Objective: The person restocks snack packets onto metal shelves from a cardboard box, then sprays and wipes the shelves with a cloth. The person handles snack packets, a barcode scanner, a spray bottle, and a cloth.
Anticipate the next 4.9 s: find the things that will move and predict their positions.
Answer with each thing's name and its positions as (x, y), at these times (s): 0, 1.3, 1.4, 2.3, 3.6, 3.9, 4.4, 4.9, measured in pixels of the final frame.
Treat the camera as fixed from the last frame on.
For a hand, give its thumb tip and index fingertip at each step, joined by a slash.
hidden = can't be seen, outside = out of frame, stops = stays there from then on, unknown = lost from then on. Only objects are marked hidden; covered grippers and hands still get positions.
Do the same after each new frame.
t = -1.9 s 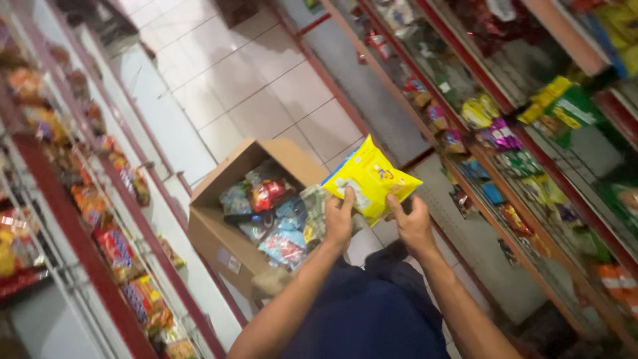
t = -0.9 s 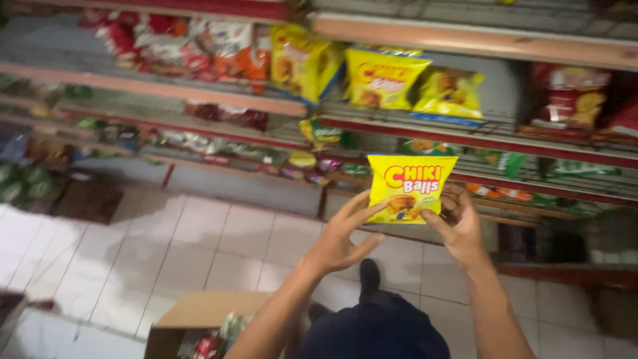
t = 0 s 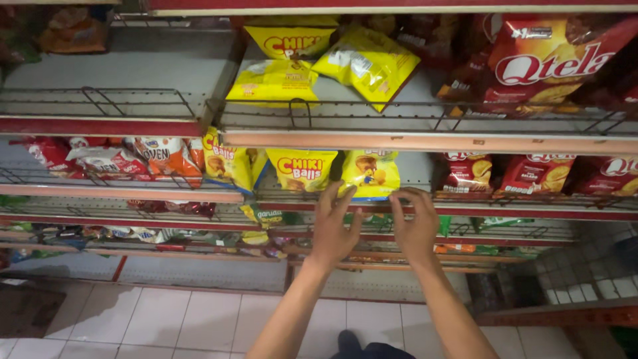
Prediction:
yellow Chiki Balls snack packet: (371, 174) (351, 188) (351, 188) hidden hidden hidden hidden hidden
left hand: (359, 212)/(354, 189) (253, 312)/(253, 309) outside/(229, 358) outside outside outside outside outside
right hand: (393, 198)/(398, 192) (268, 287)/(263, 282) (234, 335)/(231, 331) outside outside outside outside outside

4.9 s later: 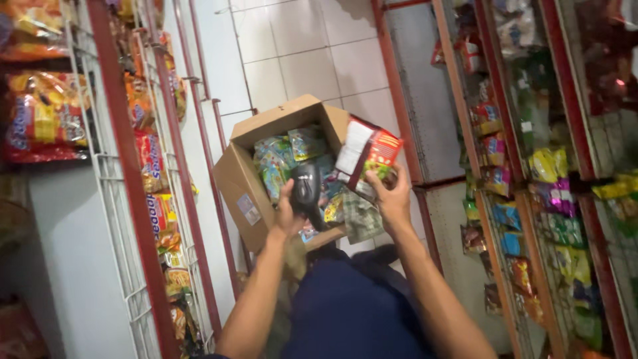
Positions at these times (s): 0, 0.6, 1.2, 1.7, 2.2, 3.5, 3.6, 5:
red Qtela snack packet: (368, 158) (379, 146) (394, 153) (403, 156) (318, 155) (421, 168) (412, 176) (526, 194)
black barcode scanner: (306, 192) (369, 188) (435, 219) (435, 220) (380, 213) (295, 182) stops
green checked cloth: (362, 216) (362, 216) (362, 216) (362, 216) (362, 216) (415, 186) (446, 179) (559, 268)
left hand: (288, 183)/(310, 182) (352, 179)/(376, 179) (391, 192)/(390, 184) (404, 195)/(402, 188) (326, 186)/(326, 180) (395, 218)/(401, 202) (399, 225)/(412, 184) (510, 206)/(500, 179)
right hand: (370, 174)/(382, 163) (373, 220)/(397, 189) (426, 234)/(431, 229) (430, 235)/(439, 224) (377, 229)/(382, 225) (395, 214)/(410, 185) (432, 191)/(450, 163) (552, 291)/(563, 275)

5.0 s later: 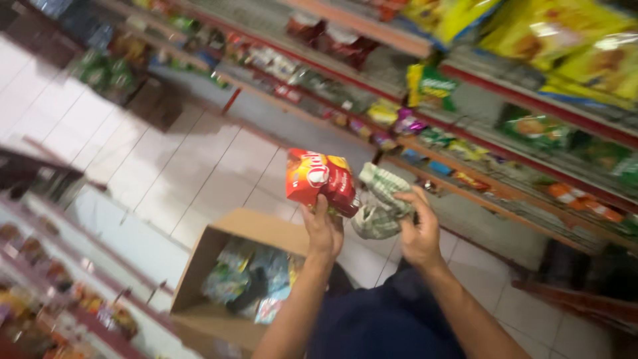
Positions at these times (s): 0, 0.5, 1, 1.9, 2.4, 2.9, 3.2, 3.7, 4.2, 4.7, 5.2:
red Qtela snack packet: (321, 182) (549, 132) outside outside outside outside outside outside hidden hidden hidden
green checked cloth: (382, 202) (600, 201) outside outside outside outside outside outside outside (348, 228) (264, 261)
left hand: (321, 196)/(311, 182) (519, 141)/(518, 119) outside outside outside outside outside outside (615, 136)/(616, 111) (325, 243)/(321, 238) (276, 267)/(269, 267)
right hand: (402, 216)/(395, 201) (578, 182)/(608, 146) outside outside outside outside outside outside outside (358, 223)/(340, 216) (283, 256)/(265, 250)

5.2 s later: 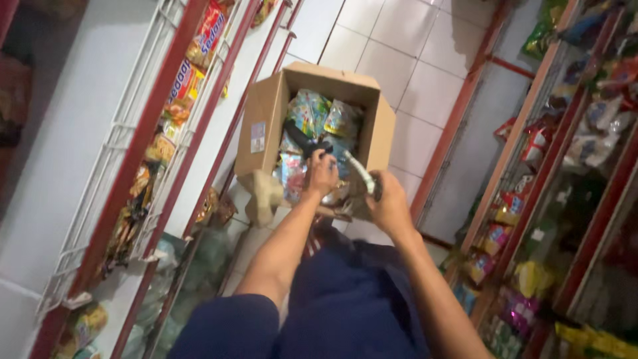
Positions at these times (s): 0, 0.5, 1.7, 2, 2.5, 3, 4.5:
black barcode scanner: (307, 144) (302, 137) (398, 79) (349, 112) (346, 127) (293, 153) outside
green checked cloth: (362, 176) (367, 153) (423, 41) (354, 38) (334, 103) hidden outside
tan wiping cloth: (266, 194) (266, 194) (266, 194) (266, 194) (266, 194) (262, 208) outside
left hand: (335, 167)/(334, 159) (328, 157)/(329, 149) (392, 82)/(374, 71) (341, 116)/(326, 112) (336, 143)/(325, 149) (291, 179)/(258, 195) outside
right hand: (367, 193)/(372, 173) (375, 162)/(375, 150) (425, 37)/(420, 29) (371, 49)/(362, 44) (347, 98)/(335, 93) (310, 160)/(280, 136) outside

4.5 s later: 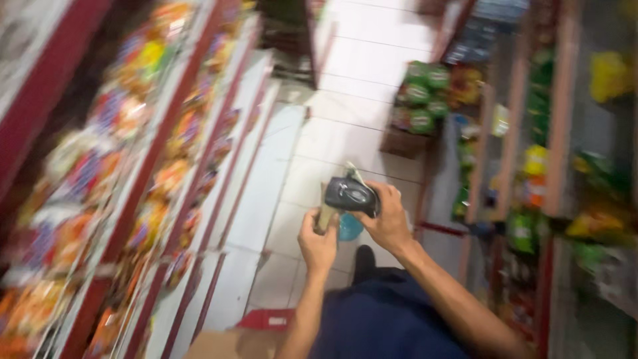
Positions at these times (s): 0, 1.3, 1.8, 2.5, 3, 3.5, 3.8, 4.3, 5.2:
black barcode scanner: (352, 196) (551, 82) (578, 51) (591, 52) (599, 53) (609, 40) (615, 33) stops
green checked cloth: (355, 174) (570, 86) (591, 72) (581, 78) (575, 82) (596, 58) (578, 58) stops
tan wiping cloth: (326, 212) (494, 77) (538, 66) (547, 51) (557, 52) (547, 44) (542, 29) outside outside
blue spray bottle: (348, 226) (497, 89) (512, 76) (532, 59) (544, 55) (532, 54) (532, 35) outside outside
left hand: (336, 214)/(326, 210) (500, 66)/(497, 65) (553, 58)/(547, 60) (554, 36)/(550, 39) (561, 37)/(560, 39) (552, 33)/(550, 35) (549, 12)/(546, 16) outside outside
right hand: (353, 210)/(369, 183) (541, 76)/(578, 83) (560, 51)/(590, 53) (586, 38)/(624, 32) (583, 53)/(614, 53) (571, 31)/(592, 22) (562, 28)/(571, 27) (492, 17)/(525, 9) outside

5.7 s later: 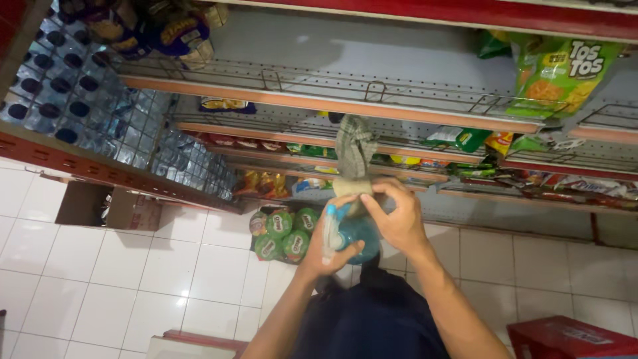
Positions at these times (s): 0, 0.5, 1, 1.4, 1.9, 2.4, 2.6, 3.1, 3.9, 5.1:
tan wiping cloth: (353, 188) (387, 193) (423, 189) (486, 100) outside (615, 13) (600, 7) outside outside outside
blue spray bottle: (352, 235) (371, 237) (399, 221) (458, 159) (465, 114) (467, 112) (460, 114) (478, 61) (444, 62) (449, 70)
left hand: (361, 245)/(352, 199) (358, 231)/(366, 196) (394, 219)/(409, 181) (463, 128)/(452, 74) (513, 25)/(485, 17) (514, 19)/(473, 41) (507, 19)/(471, 33) (503, 44)/(495, 11) (470, 47)/(478, 7) (465, 58)/(470, 18)
right hand: (365, 198)/(373, 191) (397, 195)/(391, 184) (432, 171)/(416, 163) (478, 120)/(493, 102) outside (626, 4)/outside (603, 14)/outside outside outside outside/(452, 3)

